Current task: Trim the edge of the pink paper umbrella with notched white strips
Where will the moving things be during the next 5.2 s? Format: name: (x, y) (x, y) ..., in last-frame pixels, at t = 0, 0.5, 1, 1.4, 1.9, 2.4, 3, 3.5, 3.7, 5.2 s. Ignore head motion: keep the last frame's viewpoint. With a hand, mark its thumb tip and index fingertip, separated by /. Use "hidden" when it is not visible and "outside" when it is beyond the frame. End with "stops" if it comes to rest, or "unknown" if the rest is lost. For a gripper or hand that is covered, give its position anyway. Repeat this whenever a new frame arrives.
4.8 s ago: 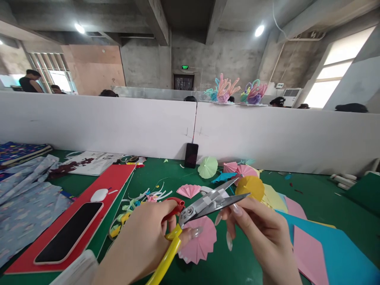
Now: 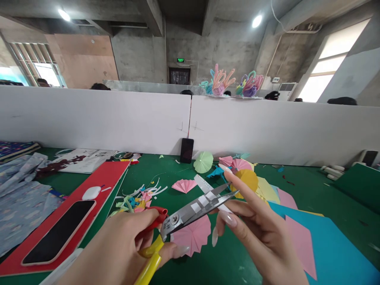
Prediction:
red and yellow handled scissors: hidden (166, 226) (158, 218) (159, 217) (132, 212) (154, 228) (157, 230) (158, 229) (159, 229) (156, 237)
thin white tape roll: (209, 192) (215, 197) (208, 217) (205, 202) (218, 189) (216, 190) (212, 198) (213, 198) (214, 197) (220, 191)
small white tape pieces: hidden (200, 201) (188, 192) (190, 190) (160, 176) (191, 202) (195, 205) (199, 202) (200, 200) (203, 211)
right hand: (227, 210)/(227, 172) (224, 212)/(221, 176) (222, 214)/(207, 199) (216, 205)/(203, 190) (223, 196)/(211, 192) (231, 200)/(220, 193) (226, 212)/(214, 203) (226, 209)/(211, 202) (226, 209)/(214, 202) (240, 205)/(228, 203)

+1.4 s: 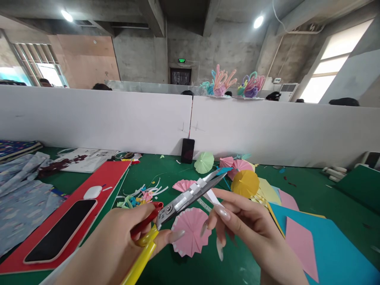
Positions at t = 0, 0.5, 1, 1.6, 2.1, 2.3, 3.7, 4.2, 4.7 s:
red and yellow handled scissors: (160, 217) (134, 212) (155, 228) (158, 230) (159, 229) (160, 229) (158, 237) stops
thin white tape roll: (207, 203) (220, 190) (218, 191) (213, 198) (215, 198) (216, 198) (221, 191) (220, 195) (220, 198)
small white tape pieces: (191, 191) (161, 176) (193, 202) (196, 206) (200, 202) (202, 201) (204, 211) (206, 208) (207, 209)
left hand: (167, 233)/(151, 236) (146, 219)/(138, 222) (158, 239)/(147, 228) (174, 241)/(149, 237) unknown
right hand: (218, 206)/(205, 190) (225, 197)/(212, 193) (233, 200)/(222, 194) (228, 213)/(216, 204) (227, 210)/(213, 203) (228, 209)/(215, 202) (241, 206)/(230, 204) (241, 210)/(231, 200) (241, 212)/(233, 203)

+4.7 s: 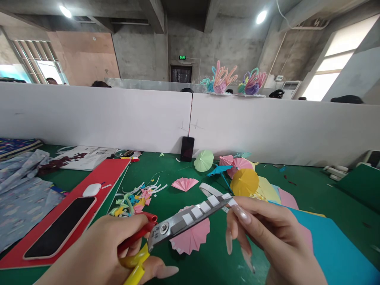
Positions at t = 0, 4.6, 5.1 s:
red and yellow handled scissors: (153, 236) outside outside
thin white tape roll: (216, 196) (228, 211) (229, 212)
small white tape pieces: (204, 207) (158, 242) hidden
right hand: (238, 211)/(229, 202) (223, 212)/(224, 204) (225, 211)/(226, 204)

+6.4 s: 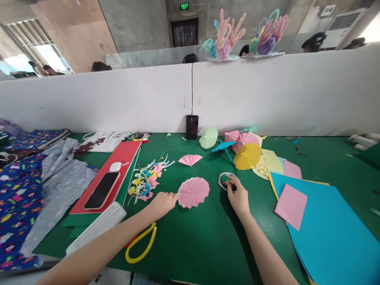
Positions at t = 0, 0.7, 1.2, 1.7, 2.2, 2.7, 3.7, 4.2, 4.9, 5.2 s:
thin white tape roll: (227, 181) (227, 182) (219, 178) (219, 178) hidden hidden hidden hidden hidden hidden
pink pleated paper umbrella canopy: (194, 192) (194, 192) (194, 192) (189, 191) (200, 166) (193, 178) (186, 200) (189, 200) (191, 198) (192, 198)
small white tape pieces: hidden (168, 185) (189, 172) (185, 156) (159, 145) (175, 145) (187, 162) (188, 166) hidden hidden
left hand: (173, 207)/(174, 200) (175, 192)/(175, 188) (182, 162)/(186, 177) (187, 156)/(187, 161) (162, 153)/(163, 148) (178, 162)/(176, 148) (185, 163)/(185, 171) (184, 166)/(189, 171) stops
right hand: (225, 181)/(226, 176) (226, 181)/(227, 176) (209, 168)/(208, 180) (194, 180)/(194, 177) (208, 157)/(208, 157) (202, 162)/(202, 162) (188, 175)/(184, 180) (190, 174)/(184, 178) (191, 173)/(191, 182) (194, 172)/(190, 180)

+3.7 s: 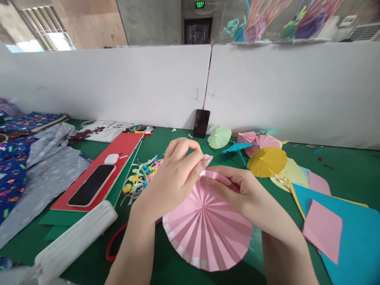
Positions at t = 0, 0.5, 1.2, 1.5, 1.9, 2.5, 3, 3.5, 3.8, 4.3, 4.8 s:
pink pleated paper umbrella canopy: (206, 219) (208, 217) (211, 214) (213, 214) (210, 210) (210, 209) (207, 198) (204, 211) (200, 211) (205, 218) (201, 220)
small white tape pieces: (206, 160) (207, 165) hidden hidden hidden (202, 137) (198, 161) (200, 164) (201, 165) (203, 167) hidden
left hand: (204, 161)/(202, 173) (201, 165)/(208, 172) (203, 166)/(208, 171) (200, 166)/(207, 170) (209, 162)/(209, 166) (210, 160)/(208, 142) (193, 156)/(205, 165) (211, 166)/(207, 186) (211, 165)/(203, 185) (201, 155)/(205, 173) (211, 164)/(205, 186)
right hand: (207, 178)/(199, 185) (209, 177)/(200, 181) (210, 175)/(208, 189) (214, 175)/(207, 185) (215, 174)/(216, 187) (220, 174)/(212, 166) (218, 172)/(211, 170) (215, 186)/(199, 186) (213, 185)/(197, 185) (217, 183)/(206, 185) (212, 187)/(197, 186)

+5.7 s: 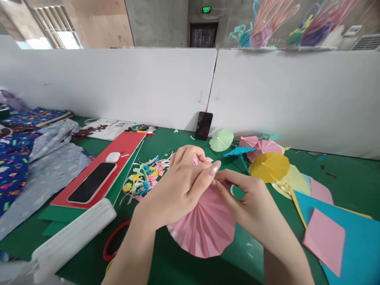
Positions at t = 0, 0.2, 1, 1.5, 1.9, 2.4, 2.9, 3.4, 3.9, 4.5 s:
pink pleated paper umbrella canopy: (201, 214) (200, 211) (200, 206) (207, 220) (210, 216) (213, 210) (209, 215) (207, 211) (209, 204) (218, 200)
left hand: (212, 166)/(209, 185) (212, 164)/(210, 183) (194, 162)/(190, 183) (204, 173)/(201, 188) (206, 175)/(203, 190) (207, 176)/(208, 190) (209, 171)/(209, 184) (209, 169)/(209, 181) (212, 168)/(209, 175) (218, 164)/(207, 173)
right hand: (212, 181)/(202, 184) (214, 183)/(203, 183) (218, 189)/(212, 184) (225, 191)/(205, 190) (223, 193)/(203, 189) (222, 180)/(210, 160) (222, 182)/(216, 154) (224, 184)/(215, 156) (224, 180)/(214, 155) (229, 179)/(225, 151)

